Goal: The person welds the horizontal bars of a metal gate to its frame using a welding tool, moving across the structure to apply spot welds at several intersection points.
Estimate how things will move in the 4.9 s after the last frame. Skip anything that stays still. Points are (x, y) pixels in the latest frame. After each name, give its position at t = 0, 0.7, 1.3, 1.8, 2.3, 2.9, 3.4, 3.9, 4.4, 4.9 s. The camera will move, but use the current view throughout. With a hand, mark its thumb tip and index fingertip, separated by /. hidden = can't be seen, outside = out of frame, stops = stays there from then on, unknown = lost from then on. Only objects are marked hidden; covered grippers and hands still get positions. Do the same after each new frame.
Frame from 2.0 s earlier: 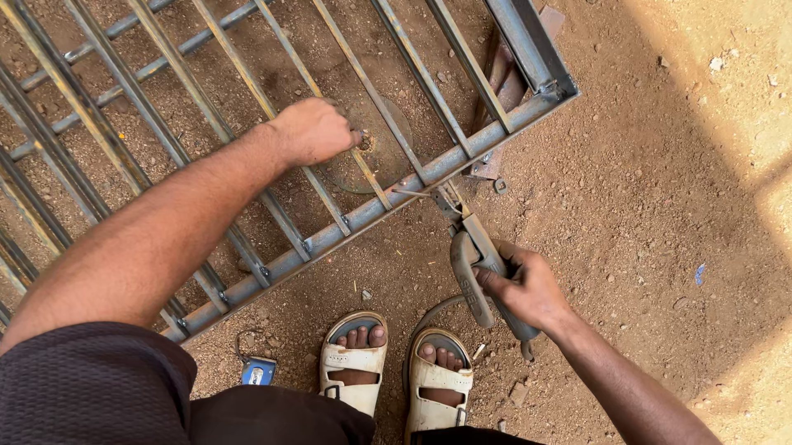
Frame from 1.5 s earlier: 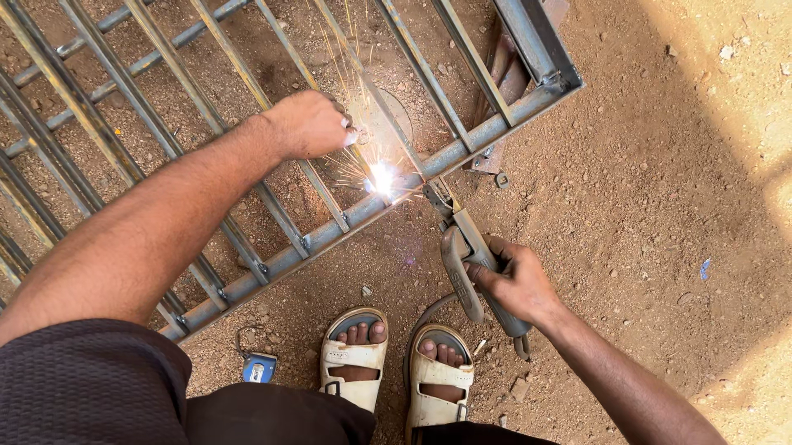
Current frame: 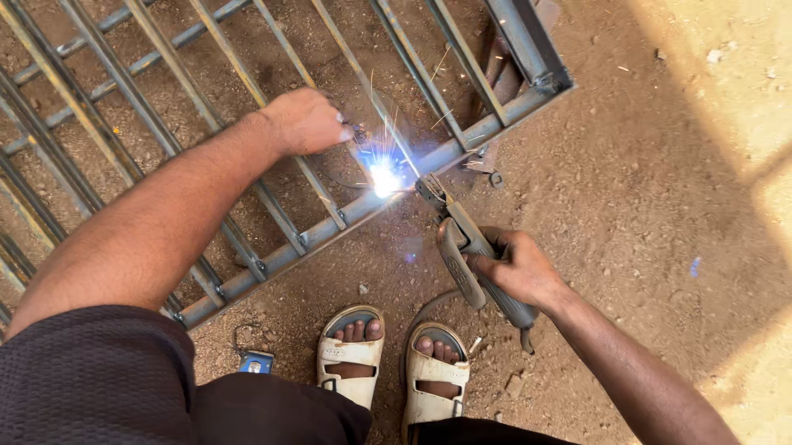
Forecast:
grey welding electrode holder: (473, 250) (526, 221) (649, 145) (671, 168) (626, 149) (626, 149) (626, 149) (632, 119) (537, 176) (501, 196)
left hand: (334, 136)/(337, 138) (375, 129)/(368, 129) (389, 165)/(384, 166) (418, 188)/(413, 186) (429, 206)/(423, 206) (426, 186)/(421, 188) (374, 168)/(404, 142) (393, 97)/(358, 89) (389, 85)/(368, 110) (384, 94)/(372, 107)
right hand: (475, 264)/(475, 238) (525, 248)/(528, 217) (644, 171)/(663, 149) (655, 177)/(713, 147) (369, 59)/(393, 36) (347, 66)/(376, 20) (638, 106)/(699, 107) (635, 159)/(647, 153) (590, 229)/(592, 201) (559, 255)/(552, 227)

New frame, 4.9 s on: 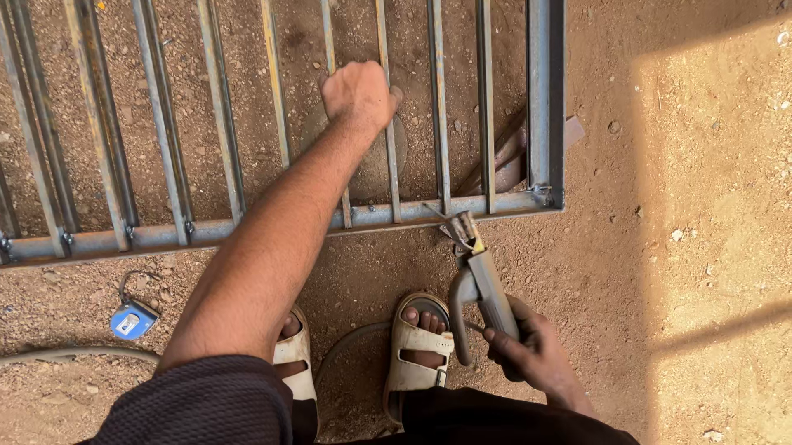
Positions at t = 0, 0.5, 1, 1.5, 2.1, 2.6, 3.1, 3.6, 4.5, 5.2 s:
grey welding electrode holder: (485, 287) (482, 283) (467, 290) (465, 286) (467, 289) (473, 287) (547, 280) (535, 280) (527, 280) (518, 280)
left hand: (394, 91)/(374, 98) (397, 94)/(371, 100) (393, 95)/(368, 98) (391, 95)/(365, 95) (389, 94)/(363, 92) (388, 94)/(364, 95) (418, 150)/(423, 140) (418, 151)/(412, 145) (418, 145)/(409, 143) (413, 143)/(406, 140)
right hand: (489, 335)/(492, 303) (484, 332)/(477, 304) (465, 326)/(456, 304) (462, 322)/(449, 298) (462, 322)/(449, 305) (462, 322)/(453, 306) (513, 317)/(500, 298) (506, 318)/(492, 301) (500, 319)/(486, 306) (488, 316)/(476, 302)

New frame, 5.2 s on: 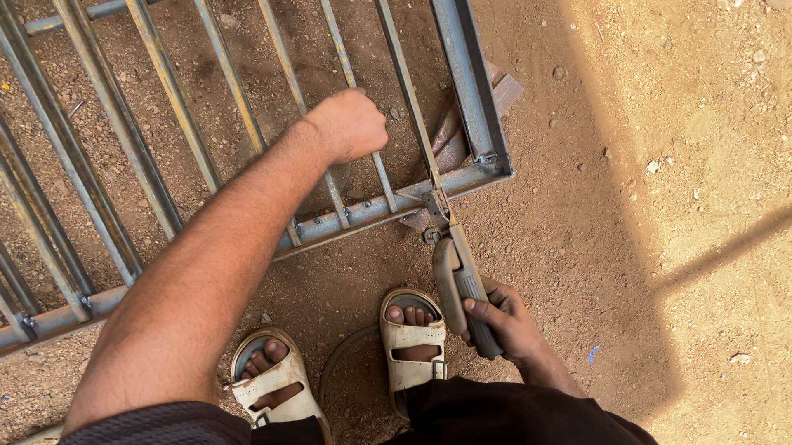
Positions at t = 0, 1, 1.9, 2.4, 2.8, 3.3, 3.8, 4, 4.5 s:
grey welding electrode holder: (460, 274) (463, 275) (522, 250) (487, 240) (499, 252) (475, 254) (447, 257) stops
left hand: (354, 143)/(347, 142) (354, 141)/(346, 140) (335, 138)/(356, 118) (376, 121)/(373, 118) (375, 123)/(368, 124) (376, 126)/(369, 126) (380, 115)/(373, 113) stops
right hand: (466, 304)/(456, 290) (475, 301)/(463, 289) (515, 291)/(523, 255) (485, 275)/(504, 232) (502, 286)/(515, 245) (486, 297)/(494, 251) (460, 295)/(464, 247) stops

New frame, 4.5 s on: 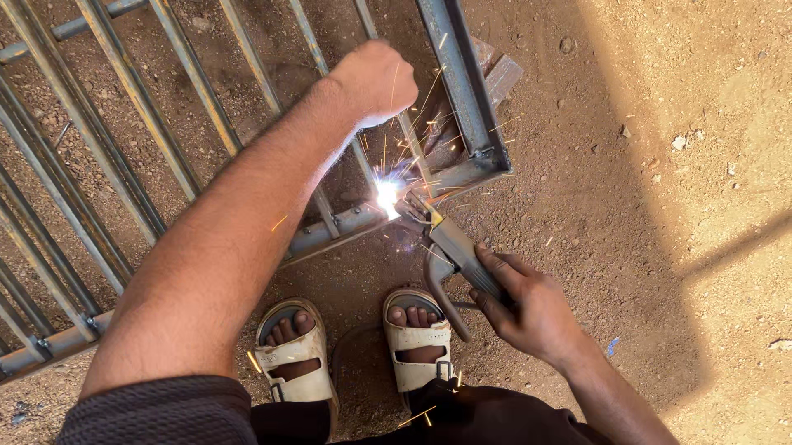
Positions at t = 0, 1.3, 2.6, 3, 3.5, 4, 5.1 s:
grey welding electrode holder: (457, 255) (511, 244) (489, 240) (490, 239) (487, 242) (490, 243) (483, 245)
left hand: (386, 97)/(378, 96) (377, 100)/(368, 100) stops
right hand: (476, 297)/(478, 246) (514, 286)/(530, 242) (499, 283)/(512, 239) (499, 282)/(511, 240) (498, 284)/(508, 238) (500, 286)/(509, 240) (500, 291)/(503, 236)

